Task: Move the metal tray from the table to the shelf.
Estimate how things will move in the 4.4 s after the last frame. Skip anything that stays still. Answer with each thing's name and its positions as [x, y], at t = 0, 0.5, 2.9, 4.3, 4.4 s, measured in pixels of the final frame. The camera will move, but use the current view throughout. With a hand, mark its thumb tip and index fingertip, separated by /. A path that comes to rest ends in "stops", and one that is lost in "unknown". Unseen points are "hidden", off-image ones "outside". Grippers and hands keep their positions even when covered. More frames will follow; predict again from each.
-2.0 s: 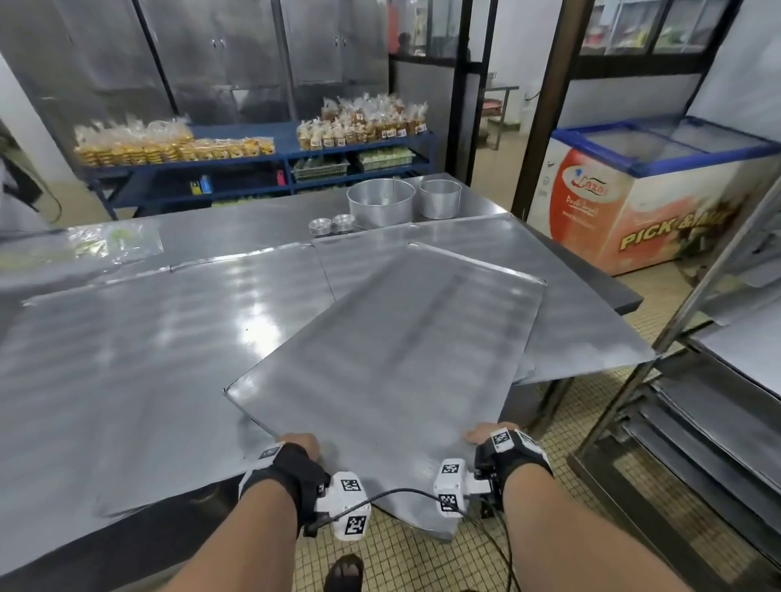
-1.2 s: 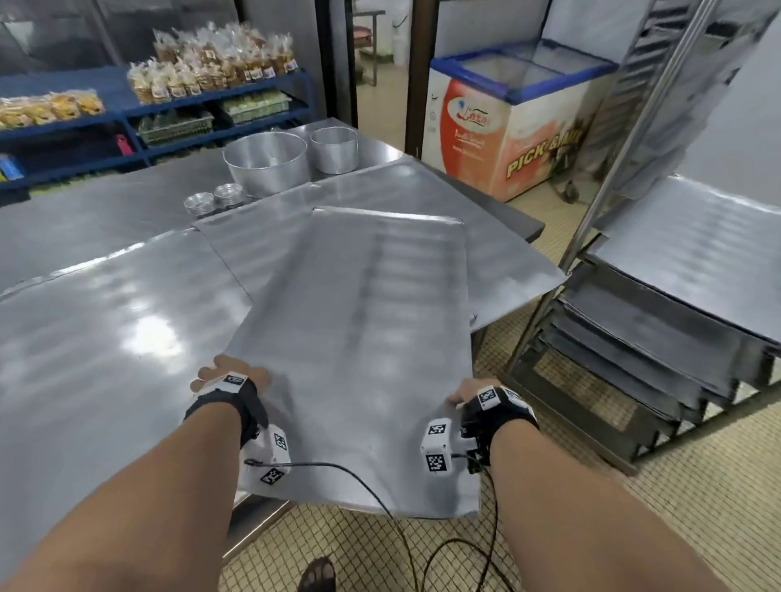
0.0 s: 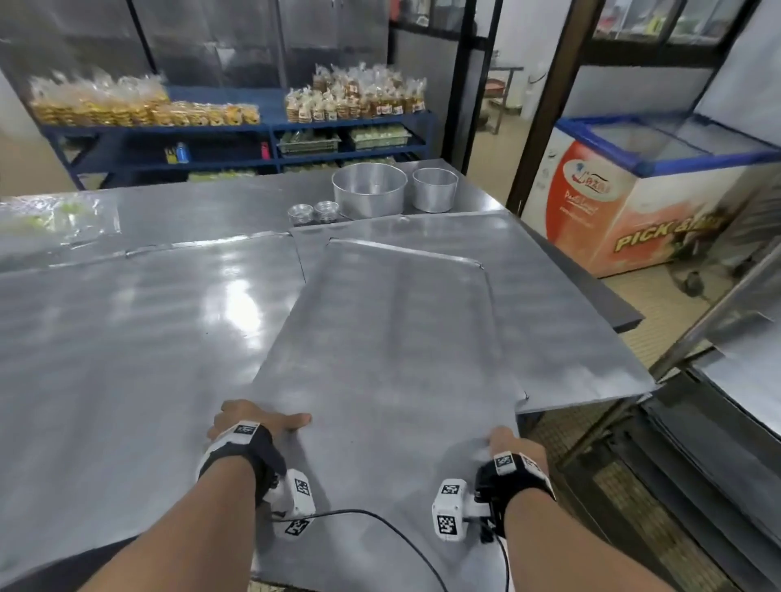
flat metal baking tray: [390, 391] [346, 444] [273, 468] [273, 453] [273, 455]
right hand: [494, 434]/[492, 447] [460, 432]/[467, 450] [411, 464]/[442, 450] [391, 437]/[405, 451] [389, 439]/[403, 453]

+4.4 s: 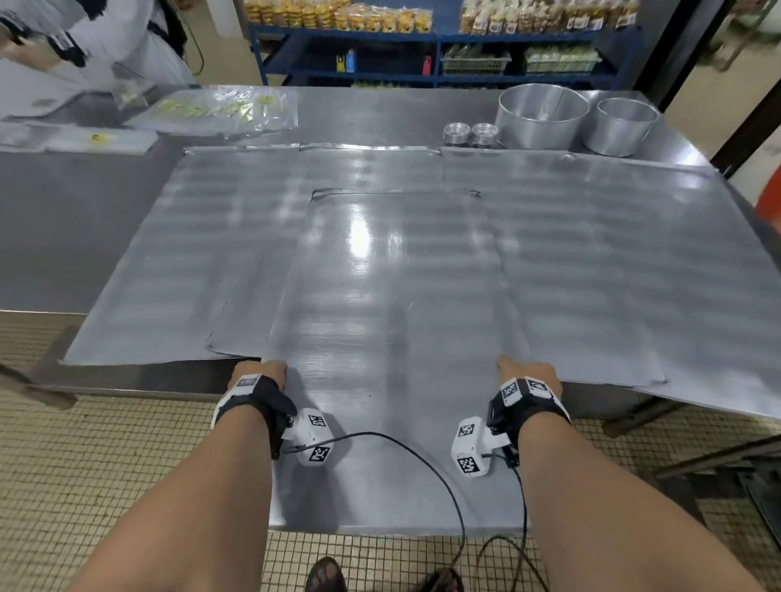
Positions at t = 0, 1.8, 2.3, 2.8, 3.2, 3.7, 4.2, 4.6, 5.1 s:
flat metal baking tray: [397, 338] [556, 451] outside outside outside outside outside outside outside
left hand: [299, 376]/[280, 369] [470, 344]/[459, 343] [610, 438]/[601, 434] [737, 490]/[706, 462] outside outside outside outside outside
right hand: [502, 363]/[511, 380] outside outside outside outside outside outside outside outside

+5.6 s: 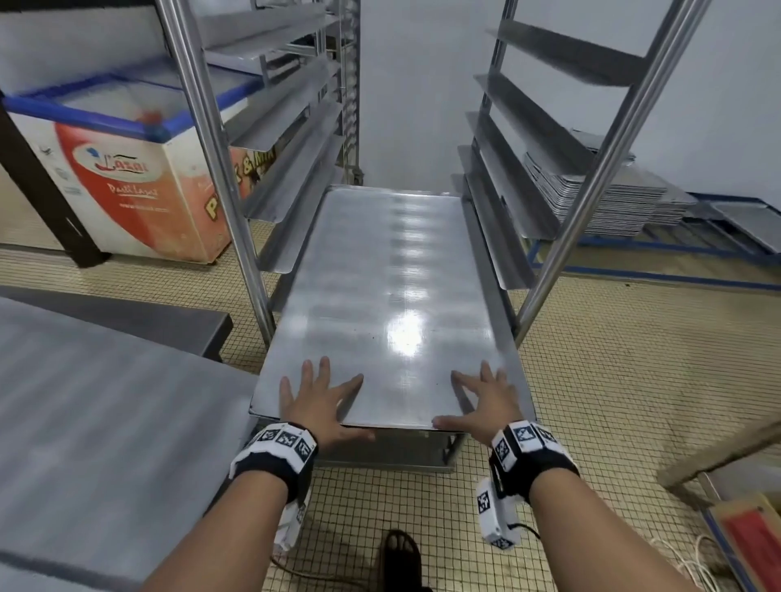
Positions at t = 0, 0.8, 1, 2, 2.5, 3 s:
flat metal baking tray: [395, 290] [403, 248] [406, 237] [411, 214] [405, 239] hidden
left hand: [371, 435]/[358, 372] [346, 378]/[365, 331] [346, 358]/[366, 315] [350, 325]/[360, 290] [247, 438]/[234, 421] outside
right hand: [431, 422]/[454, 368] [460, 376]/[443, 333] [460, 357]/[446, 318] [451, 318]/[443, 287] [352, 390]/[361, 385] outside

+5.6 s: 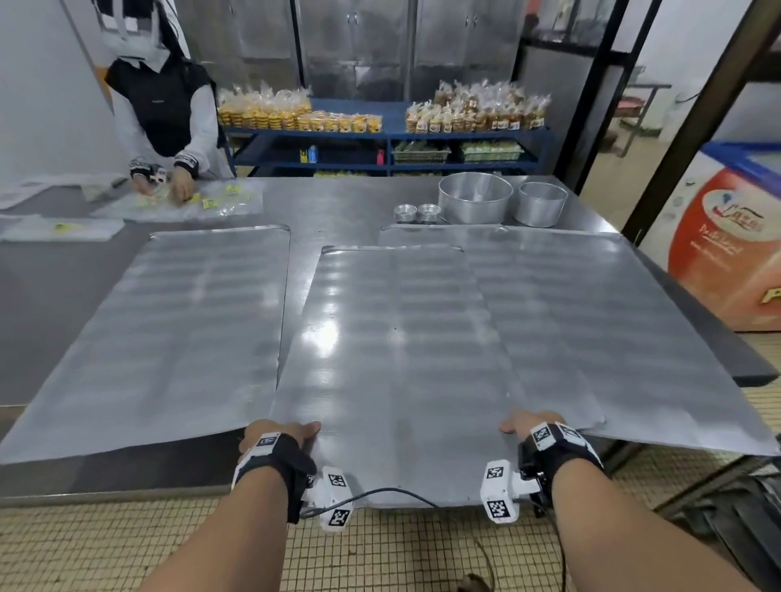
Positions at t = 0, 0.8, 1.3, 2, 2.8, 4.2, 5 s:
flat metal baking tray: [397, 360] [470, 318] [475, 313] [472, 324] [478, 384] [458, 415] [488, 392]
left hand: [325, 424]/[289, 437] [394, 380]/[375, 389] [410, 376]/[374, 389] [401, 384]/[362, 392] [387, 447]/[354, 450] [369, 418]/[346, 430] [412, 379]/[385, 386]
right hand: [500, 424]/[513, 419] [571, 385]/[582, 383] [564, 375]/[579, 382] [570, 390]/[570, 396] [591, 499]/[631, 507] [568, 472]/[593, 501] [581, 409]/[604, 443]

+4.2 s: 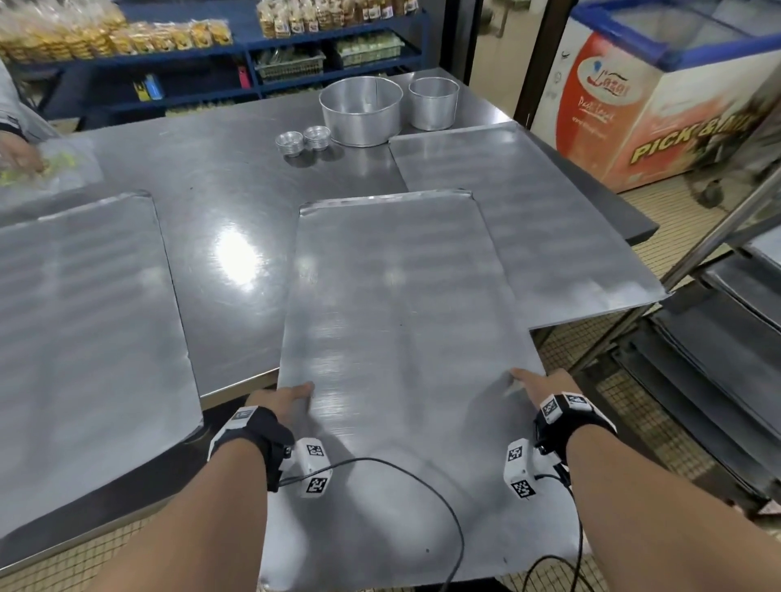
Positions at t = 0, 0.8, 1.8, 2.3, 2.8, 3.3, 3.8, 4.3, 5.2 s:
flat metal baking tray: [403, 354] [430, 318] [572, 369] [744, 461] outside outside outside outside outside
left hand: [313, 387]/[293, 405] [346, 333]/[320, 349] [476, 300]/[447, 287] [615, 355]/[573, 330] [684, 337]/[631, 312] [750, 313]/[706, 291] outside/[735, 252] outside outside
right hand: [512, 372]/[536, 388] [514, 313]/[538, 336] [733, 508]/[743, 556] outside outside outside outside outside outside

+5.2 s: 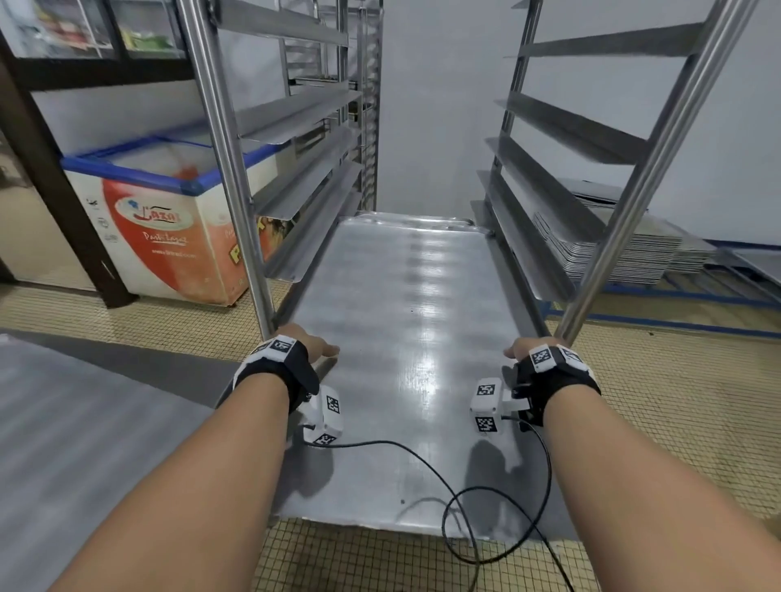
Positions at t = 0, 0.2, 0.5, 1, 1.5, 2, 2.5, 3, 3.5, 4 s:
flat metal baking tray: [417, 348] [415, 350] [406, 365] [417, 358] [411, 305] [418, 262] [421, 245] [422, 246] [416, 262] [416, 262]
left hand: [337, 350]/[298, 348] [360, 370]/[321, 363] [420, 486]/[384, 416] [364, 513]/[390, 429] [371, 431]/[388, 366] [370, 361]/[394, 317] [375, 333]/[395, 294] [382, 338]/[383, 302] [264, 440]/[245, 404] [157, 587]/outside
right hand: [508, 350]/[525, 350] [498, 360]/[523, 364] [464, 436]/[495, 412] [470, 523]/[459, 449] [451, 434]/[447, 379] [448, 366]/[445, 335] [452, 336]/[445, 315] [445, 340]/[445, 312] [348, 402]/[343, 369] [250, 466]/[247, 447]

